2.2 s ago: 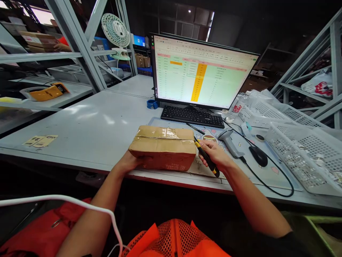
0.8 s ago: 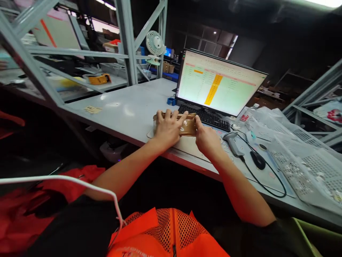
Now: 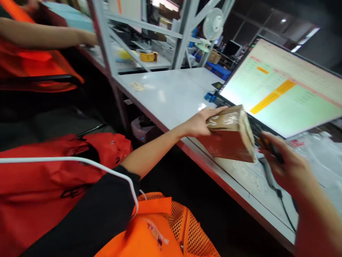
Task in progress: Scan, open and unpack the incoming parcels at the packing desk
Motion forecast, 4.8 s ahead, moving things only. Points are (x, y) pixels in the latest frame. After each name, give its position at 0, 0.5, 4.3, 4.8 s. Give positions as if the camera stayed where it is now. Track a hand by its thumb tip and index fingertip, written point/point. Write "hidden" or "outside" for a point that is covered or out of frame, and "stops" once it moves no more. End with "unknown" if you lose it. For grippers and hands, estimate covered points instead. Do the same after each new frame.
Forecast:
brown cardboard box: (229, 134) (219, 147) (217, 146) (213, 141)
black and yellow utility knife: (270, 147) (229, 122) (283, 189) (252, 169)
left hand: (218, 137)/(226, 106) (206, 140)/(210, 118) unknown
right hand: (263, 152)/(262, 134) (231, 124)/(215, 115) (275, 183)/(283, 177) (250, 168)/(253, 162)

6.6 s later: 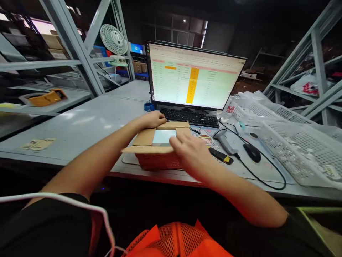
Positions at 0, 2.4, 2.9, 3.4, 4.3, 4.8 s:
pink and pale blue product box: (165, 138) hidden hidden (156, 130) (180, 146) (168, 139)
grey barcode scanner: (225, 141) (225, 141) (225, 141) (225, 141) (222, 121) (212, 128)

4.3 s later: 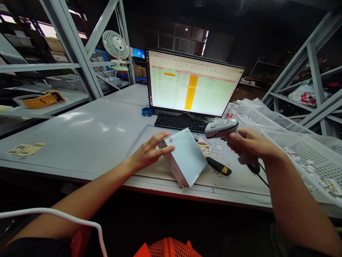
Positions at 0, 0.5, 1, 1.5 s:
pink and pale blue product box: (183, 157) (171, 148) (154, 135) (153, 135)
grey barcode scanner: (229, 134) (218, 139) (220, 146) (226, 152)
left hand: (159, 147)/(174, 148) (152, 148)/(150, 135) (149, 149)/(142, 140) (149, 150)/(142, 140)
right hand: (226, 135)/(231, 146) (215, 143)/(217, 146) (216, 139)/(219, 136) (195, 132)/(198, 128)

